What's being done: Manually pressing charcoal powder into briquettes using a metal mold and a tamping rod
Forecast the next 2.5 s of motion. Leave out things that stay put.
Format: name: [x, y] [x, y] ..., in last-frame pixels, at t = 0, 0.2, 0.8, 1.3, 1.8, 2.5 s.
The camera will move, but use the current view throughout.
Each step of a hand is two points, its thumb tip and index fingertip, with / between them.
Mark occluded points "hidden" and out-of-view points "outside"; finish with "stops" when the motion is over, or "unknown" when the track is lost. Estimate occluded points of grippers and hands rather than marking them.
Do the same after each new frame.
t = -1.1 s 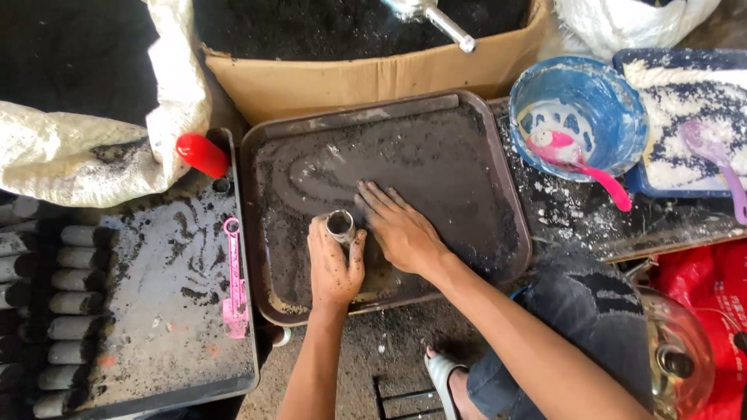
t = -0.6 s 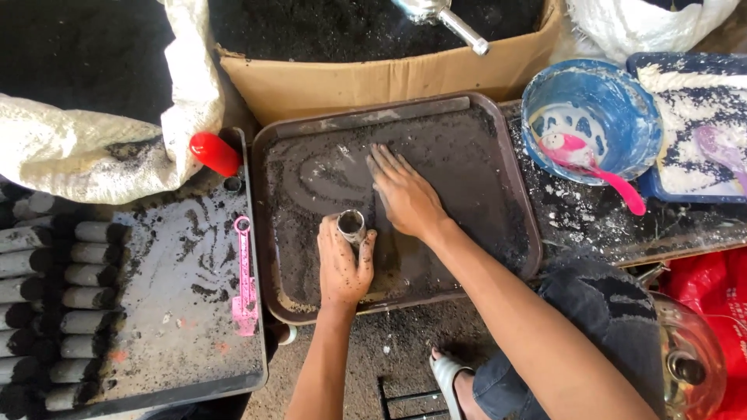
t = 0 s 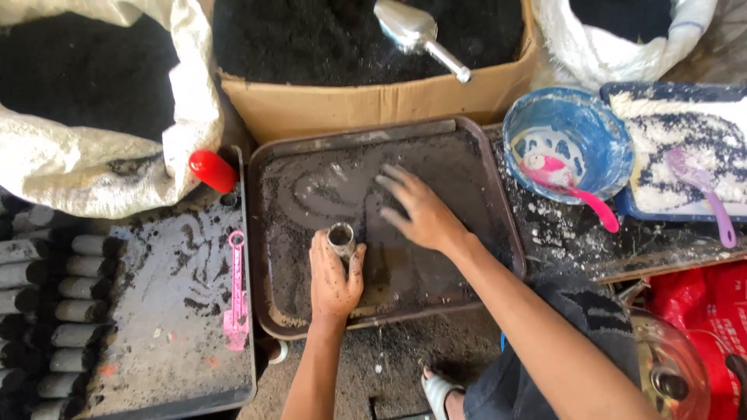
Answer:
right hand: [382, 213]/[376, 181] [381, 215]/[373, 193] [429, 242]/[405, 225] [438, 242]/[406, 215] [437, 237]/[413, 223] [372, 229]/[368, 210]

